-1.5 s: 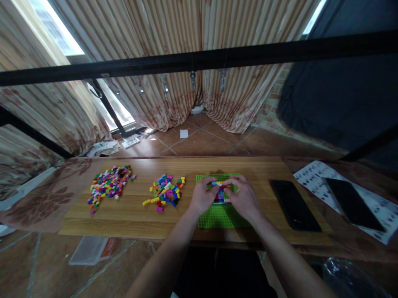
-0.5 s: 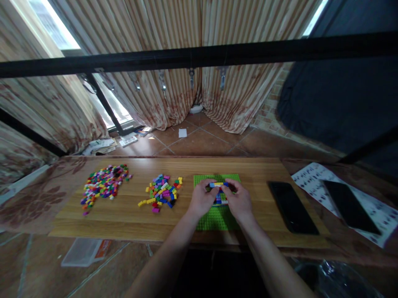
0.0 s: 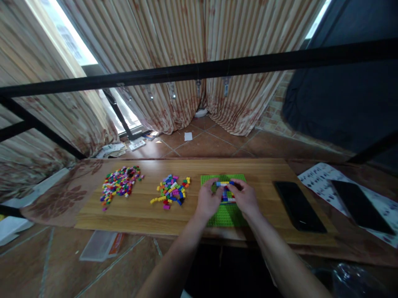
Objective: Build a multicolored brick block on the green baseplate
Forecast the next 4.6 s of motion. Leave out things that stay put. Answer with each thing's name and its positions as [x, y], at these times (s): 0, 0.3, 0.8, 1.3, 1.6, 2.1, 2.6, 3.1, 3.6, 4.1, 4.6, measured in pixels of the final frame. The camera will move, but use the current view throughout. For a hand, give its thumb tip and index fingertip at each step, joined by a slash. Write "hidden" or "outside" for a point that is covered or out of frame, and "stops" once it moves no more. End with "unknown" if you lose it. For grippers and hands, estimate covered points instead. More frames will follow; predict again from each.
small red brick: hidden hidden hidden hidden hidden [199, 212] [211, 219] [213, 220] [227, 187] stops
left hand: [220, 188]/[219, 181] [192, 212]/[192, 203] [164, 207]/[163, 203] [164, 204]/[165, 203] [162, 202]/[163, 202] [201, 217]/[201, 213] [212, 224]/[209, 209] [216, 221]/[215, 212] [213, 200]/[213, 192] [220, 187]/[217, 178] [221, 189]/[218, 179]
right hand: [227, 184]/[228, 180] [235, 186]/[236, 181] [205, 224]/[201, 218] [204, 237]/[199, 236] [209, 238]/[202, 234] [215, 226]/[210, 221] [214, 225]/[207, 216] [218, 223]/[213, 220] [231, 190]/[228, 190] [231, 188]/[228, 186] [228, 184]/[230, 181]

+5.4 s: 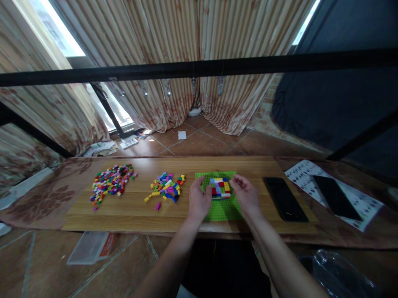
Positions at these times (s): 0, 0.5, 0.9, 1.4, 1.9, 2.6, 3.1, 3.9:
magenta brick: hidden hidden hidden hidden hidden hidden [173, 193] [184, 206]
left hand: [209, 187]/[205, 178] [182, 216]/[183, 207] [182, 222]/[187, 214] [159, 227]/[160, 218] [159, 208]/[161, 207] [158, 211]/[159, 206] [159, 209]/[162, 205] [162, 208]/[165, 205]
right hand: [231, 180]/[232, 176] [234, 210]/[233, 204] [211, 234]/[206, 227] [206, 237]/[200, 227] [210, 241]/[200, 229] [209, 241]/[200, 230] [172, 193]/[169, 193] [186, 208]/[180, 202]

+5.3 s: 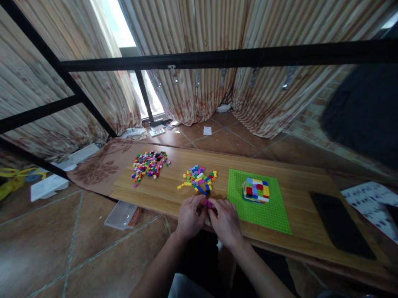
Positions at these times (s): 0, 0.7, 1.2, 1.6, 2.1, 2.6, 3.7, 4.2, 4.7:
magenta brick: [206, 203] [206, 202] [208, 203] [206, 202] [196, 194] [193, 191] hidden [194, 191] [194, 191]
magenta brick: [210, 204] [208, 203] [209, 204] [207, 203] [197, 195] [194, 192] hidden hidden hidden
small yellow brick: hidden hidden hidden hidden [211, 188] hidden hidden [232, 219] [256, 220]
left hand: [204, 209]/[207, 199] [202, 210]/[206, 197] [209, 208]/[208, 205] [206, 207]/[207, 203] [198, 197]/[198, 194] [195, 195]/[193, 188] [195, 194]/[193, 188] [233, 217]/[231, 223] [259, 218]/[256, 226]
right hand: [211, 209]/[208, 203] [214, 207]/[210, 200] [218, 198]/[214, 193] [212, 190]/[208, 186] [213, 189]/[212, 190] [212, 187]/[212, 187] [211, 186]/[210, 187] [229, 221]/[227, 220] [255, 224]/[252, 219]

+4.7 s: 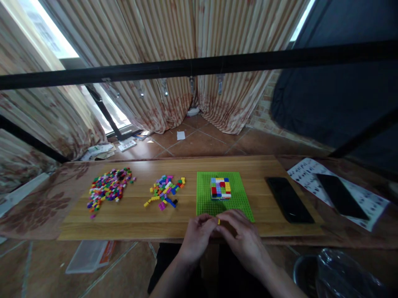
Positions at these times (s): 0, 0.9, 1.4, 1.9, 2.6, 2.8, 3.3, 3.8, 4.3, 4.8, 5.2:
small yellow brick: [219, 222] [223, 188] [224, 188] [222, 187] stops
left hand: [220, 219]/[219, 228] [209, 206]/[210, 206] [208, 204]/[209, 205] [207, 206]/[208, 207] [204, 202]/[204, 203] [201, 196]/[201, 196] [212, 180]/[214, 183] [210, 184]/[211, 185] [218, 181]/[219, 186] [218, 182]/[219, 184] [213, 183]/[217, 185]
right hand: [219, 226]/[216, 222] [224, 190]/[222, 186] [225, 190]/[223, 184] [224, 189]/[221, 187] [220, 185]/[218, 182] [221, 186]/[218, 182] [220, 185]/[219, 183] [221, 188]/[219, 182] [228, 189]/[223, 185] [223, 186]/[219, 182] [221, 187]/[216, 183]

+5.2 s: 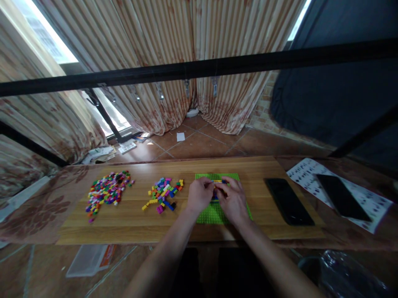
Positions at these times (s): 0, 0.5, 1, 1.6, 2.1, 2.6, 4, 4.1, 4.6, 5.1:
left hand: [211, 185]/[216, 188] [212, 186]/[216, 187] [212, 185]/[216, 186] [213, 186]/[213, 185] [196, 198]/[197, 200] [180, 217]/[184, 216] [176, 222]/[180, 222] [176, 221]/[180, 222] [177, 220]/[180, 221] [169, 208]/[176, 206]
right hand: [218, 189]/[213, 186] [220, 189]/[216, 186] [219, 188]/[216, 185] [218, 188]/[215, 186] [235, 206]/[230, 201] [202, 243]/[195, 241] [170, 190]/[170, 190] [169, 191]/[169, 189] [169, 189]/[167, 192] [176, 204]/[174, 203]

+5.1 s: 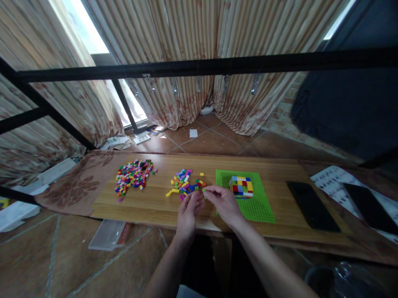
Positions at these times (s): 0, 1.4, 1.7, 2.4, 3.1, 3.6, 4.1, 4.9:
small lime green brick: [203, 190] [248, 219] [249, 217] [248, 187] [245, 186] [246, 186] [250, 189] [250, 189]
left hand: [196, 196]/[200, 195] [249, 220]/[246, 221] [249, 216]/[245, 222] [238, 210]/[235, 215] [237, 211]/[233, 215] [236, 213]/[234, 217] [223, 199]/[233, 207] [236, 211]/[236, 208]
right hand: [204, 193]/[200, 193] [249, 222]/[240, 215] [249, 222]/[244, 215] [250, 190]/[244, 184] [247, 183]/[249, 177] [246, 183]/[246, 178] [246, 214]/[241, 206] [242, 218]/[237, 212]

